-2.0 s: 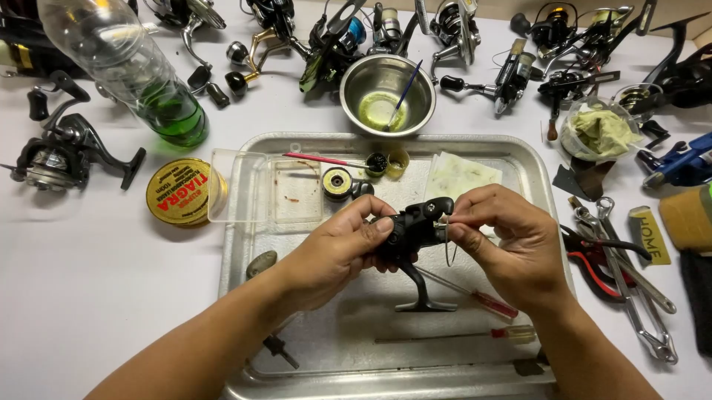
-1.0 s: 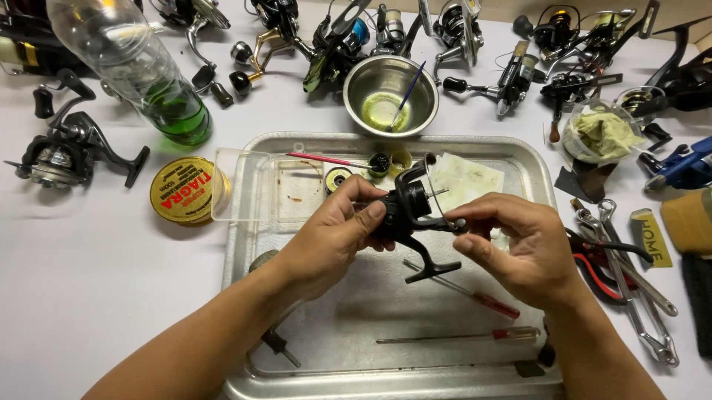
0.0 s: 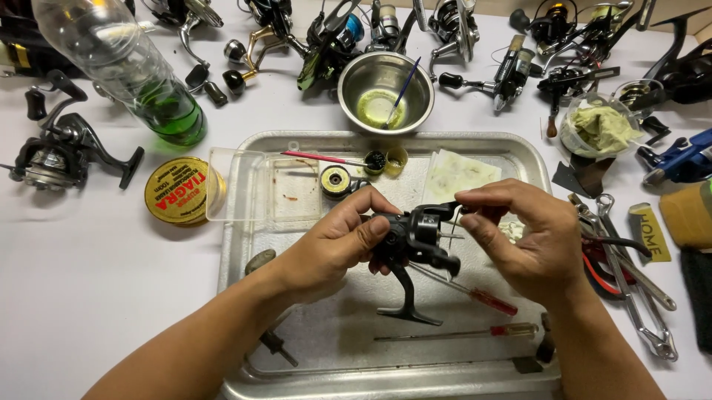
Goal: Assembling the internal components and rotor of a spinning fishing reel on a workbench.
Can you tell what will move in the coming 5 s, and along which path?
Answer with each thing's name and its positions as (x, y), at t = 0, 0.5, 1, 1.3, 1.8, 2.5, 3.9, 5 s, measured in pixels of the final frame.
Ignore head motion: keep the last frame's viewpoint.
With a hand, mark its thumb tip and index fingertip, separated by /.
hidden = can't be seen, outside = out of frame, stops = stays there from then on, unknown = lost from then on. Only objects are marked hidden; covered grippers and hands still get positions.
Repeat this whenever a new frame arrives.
black spinning reel body: (412, 238) (403, 220) (394, 222) (413, 253) (401, 223) (397, 204) (477, 202) (466, 217)
reel crank handle with knob: (260, 264) (260, 264) (260, 264) (260, 264) (260, 264) (260, 264) (260, 264) (282, 296)
left hand: (386, 223)/(398, 222) (375, 212)/(380, 209) (409, 253)/(393, 216) (410, 282)/(409, 248) (399, 247)/(395, 218) (390, 229)/(387, 206) (272, 314)/(299, 315) (280, 310)/(295, 284)
right hand: (463, 219)/(462, 199) (451, 250)/(454, 233) (425, 269)/(437, 256) (449, 268)/(471, 255) (448, 230)/(447, 231) (462, 224)/(461, 186) (482, 226)/(480, 178) (476, 239)/(463, 191)

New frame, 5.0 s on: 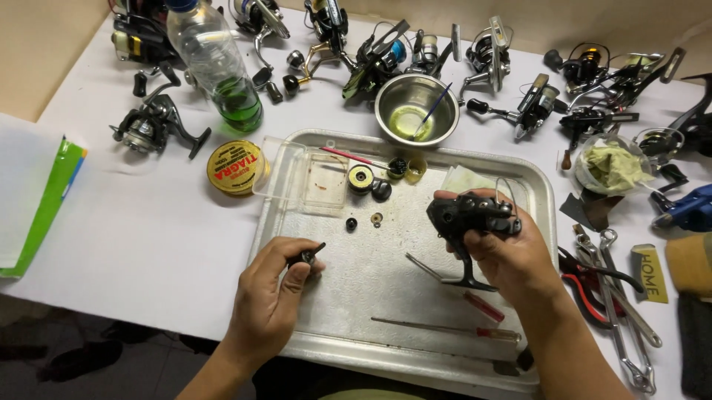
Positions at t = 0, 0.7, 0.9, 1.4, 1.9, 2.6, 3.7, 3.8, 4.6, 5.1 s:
black spinning reel body: (465, 220) (445, 235) (438, 238) (441, 246) (436, 257) (451, 231) (417, 215) (413, 209) (440, 228) (469, 232)
reel crank handle with knob: (305, 258) (392, 252) (391, 254) (383, 261) (379, 257) (392, 243) (365, 272) (362, 271) (403, 254) (420, 278)
left hand: (303, 264)/(317, 249) (394, 255)/(387, 246) (394, 255)/(389, 249) (398, 269)/(384, 254) (394, 262)/(384, 251) (411, 249)/(395, 235) (402, 231)/(385, 228) (397, 228)/(386, 225) (397, 279)/(395, 270) (396, 289)/(386, 281)
right hand: (470, 238)/(467, 199) (447, 251)/(437, 216) (440, 257)/(431, 221) (434, 268)/(432, 226) (438, 262)/(430, 238) (441, 257)/(452, 219) (429, 239)/(441, 223) (453, 232)/(454, 242) (470, 270)/(458, 302) (537, 274)/(518, 310)

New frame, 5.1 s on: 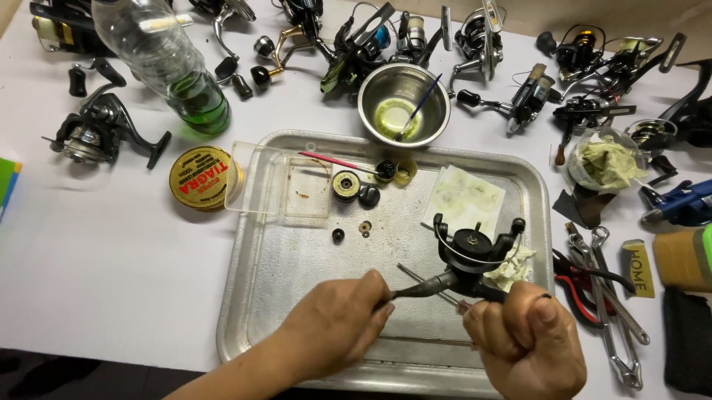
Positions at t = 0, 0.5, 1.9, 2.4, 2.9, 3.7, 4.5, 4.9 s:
black spinning reel body: (471, 254) (427, 268) (469, 258) (439, 268) (465, 262) (427, 298) (349, 288) (301, 285)
reel crank handle with knob: (414, 291) (396, 293) (415, 290) (400, 298) (420, 305) (372, 330) (318, 379) hidden
left hand: (390, 310)/(380, 301) (383, 293)/(377, 286) (395, 307)/(387, 300) (382, 296)/(380, 296) (409, 368)/(401, 373) (393, 343)/(380, 330) (333, 339)/(350, 268) (301, 302)/(314, 265)
right hand: (547, 307)/(524, 341) (477, 307)/(466, 341) (529, 322)/(508, 352) (484, 321)/(478, 354) (542, 326)/(518, 357) (452, 385)/(447, 397) (332, 372)/(356, 364) (377, 246)/(371, 234)

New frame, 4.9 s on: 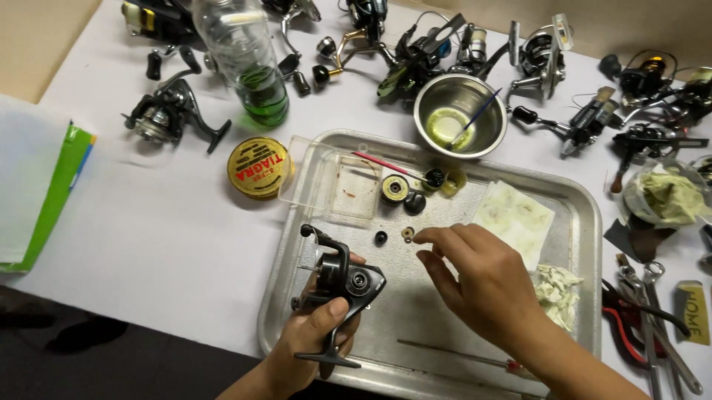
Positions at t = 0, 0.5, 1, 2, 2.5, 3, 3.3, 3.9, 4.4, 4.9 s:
black spinning reel body: (345, 282) (354, 291) (393, 295) (432, 301) (430, 305) (437, 309) (448, 304) (463, 238) (452, 232) (452, 233)
small black handle screw cap: (380, 238) (382, 239) (404, 258) (468, 315) (471, 316) (477, 319) (483, 313) (496, 248) (484, 246) (480, 244)
left hand: (346, 299)/(358, 264) (353, 316)/(371, 271) (390, 320)/(413, 283) (445, 327)/(456, 292) (447, 334)/(438, 294) (456, 339)/(446, 286) (459, 333)/(455, 281) (480, 269)/(469, 234) (468, 260)/(460, 227) (464, 258)/(457, 230)
right hand: (425, 253)/(420, 240) (390, 238)/(399, 251) (501, 275)/(489, 263) (461, 330)/(473, 312) (460, 329)/(471, 309) (467, 329)/(478, 314) (474, 329)/(494, 314) (503, 252)/(497, 262) (484, 255)/(486, 227) (479, 252)/(483, 243)

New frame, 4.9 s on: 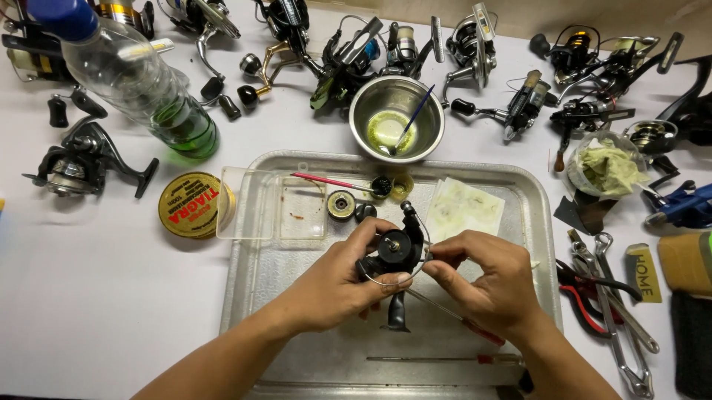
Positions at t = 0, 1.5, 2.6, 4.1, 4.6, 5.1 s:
black spinning reel body: (396, 252) (401, 261) stops
reel crank handle with knob: (367, 312) hidden hidden hidden hidden (337, 344)
small black handle screw cap: (428, 256) (433, 267) (432, 267) (430, 267) (434, 268) (438, 272)
left hand: (409, 279)/(403, 246) (410, 288)/(413, 250) (411, 289)/(413, 250) (410, 291)/(411, 246) (412, 296)/(415, 254) (410, 289)/(411, 251)
right hand: (426, 266)/(431, 254) (434, 280)/(442, 255) (437, 271)/(441, 255) (428, 279)/(433, 262) (432, 280)/(435, 265) (433, 289)/(440, 269)

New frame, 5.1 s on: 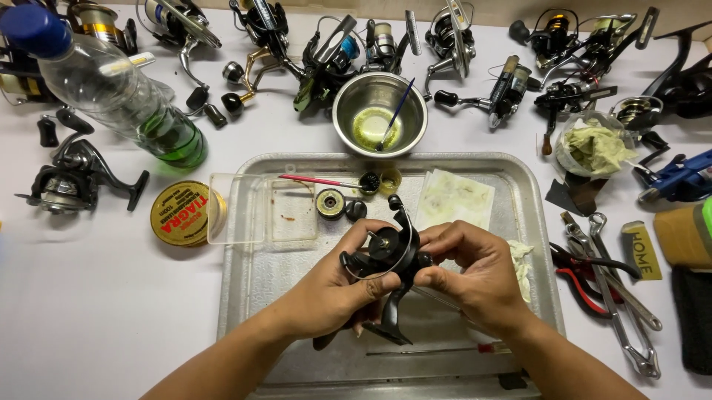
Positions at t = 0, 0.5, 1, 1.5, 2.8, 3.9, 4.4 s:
left hand: (397, 278)/(397, 241) (396, 276)/(395, 241) (397, 278)/(400, 243) (395, 277)/(396, 255) (396, 280)/(392, 265) stops
right hand: (420, 277)/(427, 256) (427, 274)/(422, 250) (421, 272)/(433, 264) (433, 278)/(427, 257) (423, 270)/(433, 278) (428, 276)/(440, 281) (420, 282)/(426, 254)

